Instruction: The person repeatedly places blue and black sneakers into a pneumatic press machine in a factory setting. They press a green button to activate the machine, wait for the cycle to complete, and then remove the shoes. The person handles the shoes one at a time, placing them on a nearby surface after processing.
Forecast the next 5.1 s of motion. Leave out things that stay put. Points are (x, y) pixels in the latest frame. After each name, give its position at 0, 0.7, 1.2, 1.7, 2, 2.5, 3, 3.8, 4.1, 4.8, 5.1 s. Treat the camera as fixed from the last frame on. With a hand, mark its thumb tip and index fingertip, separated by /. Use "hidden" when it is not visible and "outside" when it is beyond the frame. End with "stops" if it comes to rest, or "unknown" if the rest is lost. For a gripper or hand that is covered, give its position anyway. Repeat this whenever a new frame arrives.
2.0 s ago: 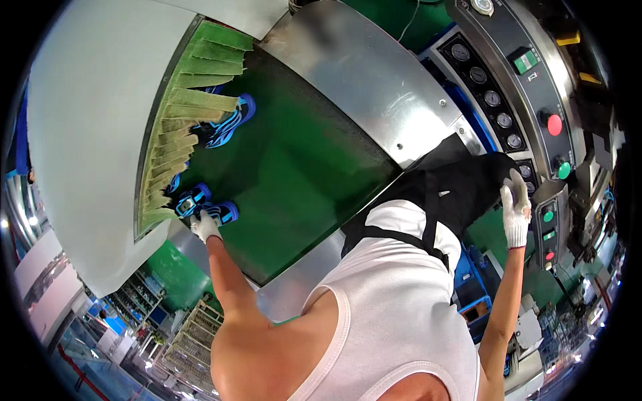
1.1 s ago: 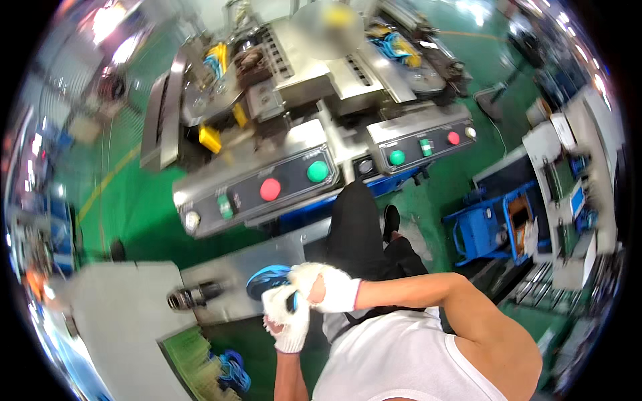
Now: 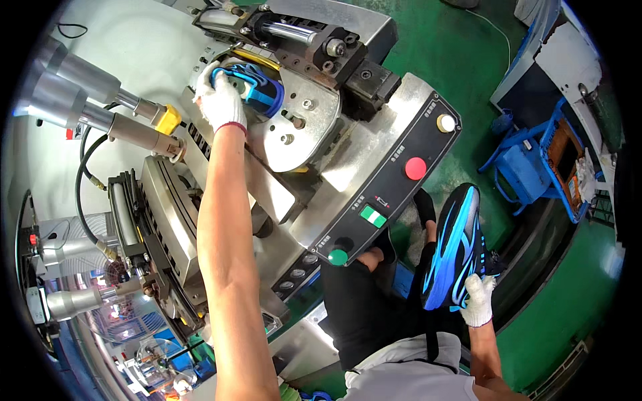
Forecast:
blue and black sneaker: (456, 249) (254, 72) (266, 76) (190, 120) stops
blue and black sneaker: (251, 88) (337, 337) (327, 325) (332, 331) (341, 334) (389, 326) (583, 319) hidden hidden hidden hidden
blue and black sneaker: (326, 398) (326, 398) (326, 398) (326, 398) (326, 398) (326, 398) (326, 398) (326, 398) (326, 398) (334, 391) (327, 374)
left hand: (219, 68)/(217, 59) (348, 340)/(352, 332) (346, 346)/(352, 335) (351, 336)/(350, 329) (349, 329)/(351, 323) (411, 334)/(411, 330) (465, 351)/(485, 350) (391, 327)/(388, 312) (329, 365)/(325, 361) (330, 396)/(329, 400) (325, 376)/(319, 374)
right hand: (466, 274)/(471, 267) (258, 68)/(298, 29) (249, 86)/(265, 59) (281, 249)/(265, 200) (333, 268)/(325, 226) (400, 339)/(425, 301) (563, 328)/(582, 304) unknown

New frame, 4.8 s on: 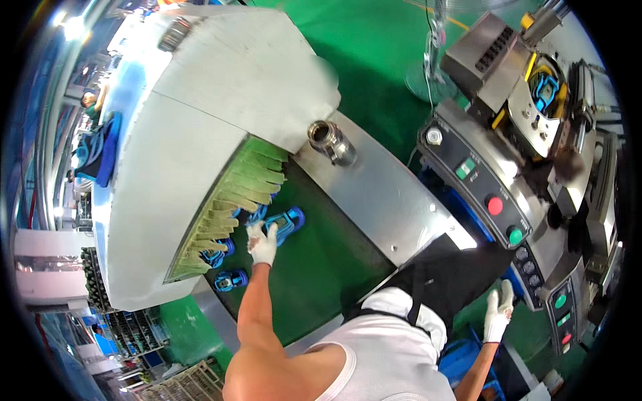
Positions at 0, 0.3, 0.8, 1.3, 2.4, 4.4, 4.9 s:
blue and black sneaker: (281, 226) (348, 245) (495, 293) (502, 313) (550, 83) stops
blue and black sneaker: (545, 90) (545, 90) (545, 90) (529, 90) (364, 202) (371, 203) (371, 203)
left hand: (275, 226)/(264, 222) (350, 241)/(349, 231) (526, 257)/(550, 219) (543, 94)/(533, 55) (355, 214)/(348, 195) unknown
right hand: (494, 293)/(505, 282) (395, 271)/(409, 237) (480, 313)/(493, 291) (484, 335)/(492, 314) (548, 76)/(549, 79) unknown

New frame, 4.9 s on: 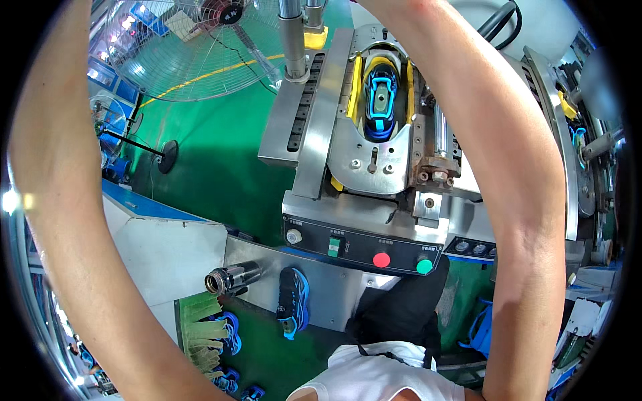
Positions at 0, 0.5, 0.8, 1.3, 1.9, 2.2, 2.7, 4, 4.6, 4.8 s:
blue and black sneaker: (579, 140) (579, 140) (579, 140) (579, 140) (579, 140) (579, 140) (579, 140) (584, 184) (344, 314) (343, 297)
blue and black sneaker: (251, 394) (251, 394) (251, 394) outside (266, 390) (288, 366) (304, 366) (509, 325) (553, 294) (580, 240)
right hand: outside (358, 203)/(379, 125) (413, 272)/(424, 240) (435, 281)/(438, 249) (422, 306)/(419, 285) (396, 336)/(398, 316) (320, 370)/(314, 345) (499, 349)/(500, 336) (547, 318)/(549, 306) (572, 258)/(577, 246)

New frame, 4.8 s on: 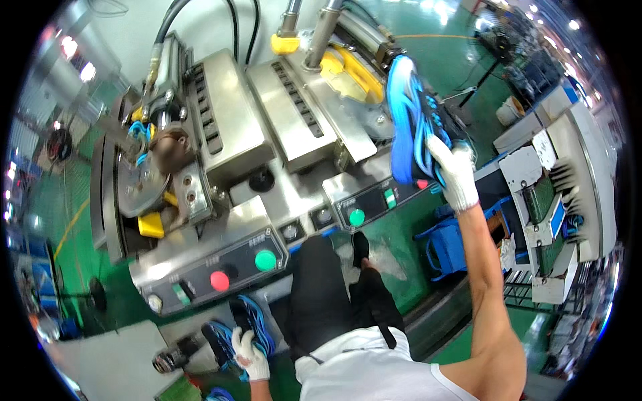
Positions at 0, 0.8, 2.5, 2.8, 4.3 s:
blue and black sneaker: (253, 323) (258, 318) (258, 318) (258, 318) (257, 339)
blue and black sneaker: (416, 122) (348, 75) (360, 69) stops
left hand: (250, 343)/(249, 333) (224, 304)/(223, 288) unknown
right hand: (427, 144)/(429, 130) (331, 78)/(343, 73) outside outside (270, 335)/(278, 325)

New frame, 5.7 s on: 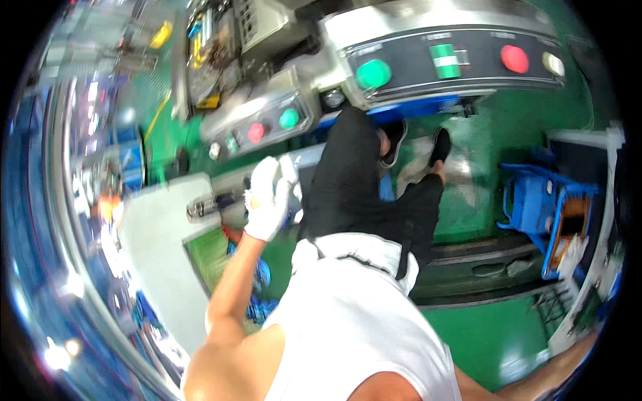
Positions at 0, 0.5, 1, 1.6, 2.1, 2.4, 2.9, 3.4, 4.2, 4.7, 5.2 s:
blue and black sneaker: (197, 43) (197, 43) (197, 43) (197, 43) (197, 43) (197, 43) (197, 43) (197, 43) (197, 43) (219, 41) (158, 114)
blue and black sneaker: hidden (265, 213) (287, 208) (439, 230) hidden hidden hidden hidden hidden hidden hidden
blue and black sneaker: (253, 268) (253, 268) (253, 268) (253, 268) (253, 268) (253, 268) (253, 268) (263, 265) (287, 193) (357, 192) (320, 119)
left hand: (282, 187)/(275, 167) (276, 217)/(262, 204) (268, 196)/(271, 192) (324, 199)/(325, 172) (366, 203)/(375, 188) (350, 205)/(350, 187) (241, 282)/(235, 286) (275, 265)/(264, 270) (191, 166)/(169, 151) (221, 33)/(201, 37) (163, 131)/(144, 127)

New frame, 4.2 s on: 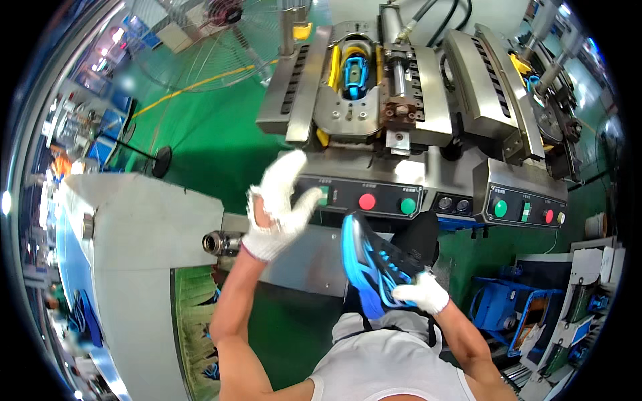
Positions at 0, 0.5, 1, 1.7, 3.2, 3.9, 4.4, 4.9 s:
blue and black sneaker: (355, 74) (349, 81) (297, 106) (279, 266) (276, 267) (275, 271) (276, 268) (337, 270)
blue and black sneaker: (379, 266) (436, 281) (443, 218) (384, 75) (382, 84) (368, 80) (368, 71) (368, 71)
left hand: (317, 195)/(301, 159) (360, 77)/(334, 62) (289, 126)/(261, 100) (283, 288)/(266, 275) (281, 285)/(266, 275) (281, 290)/(265, 278) (281, 282)/(266, 269) (330, 284)/(324, 261)
right hand: (390, 293)/(385, 264) (440, 306)/(446, 280) (448, 253)/(452, 231) (365, 64)/(370, 60) (364, 44)/(374, 45) (353, 63)/(361, 62) (363, 173)/(371, 122) (397, 289)/(414, 246)

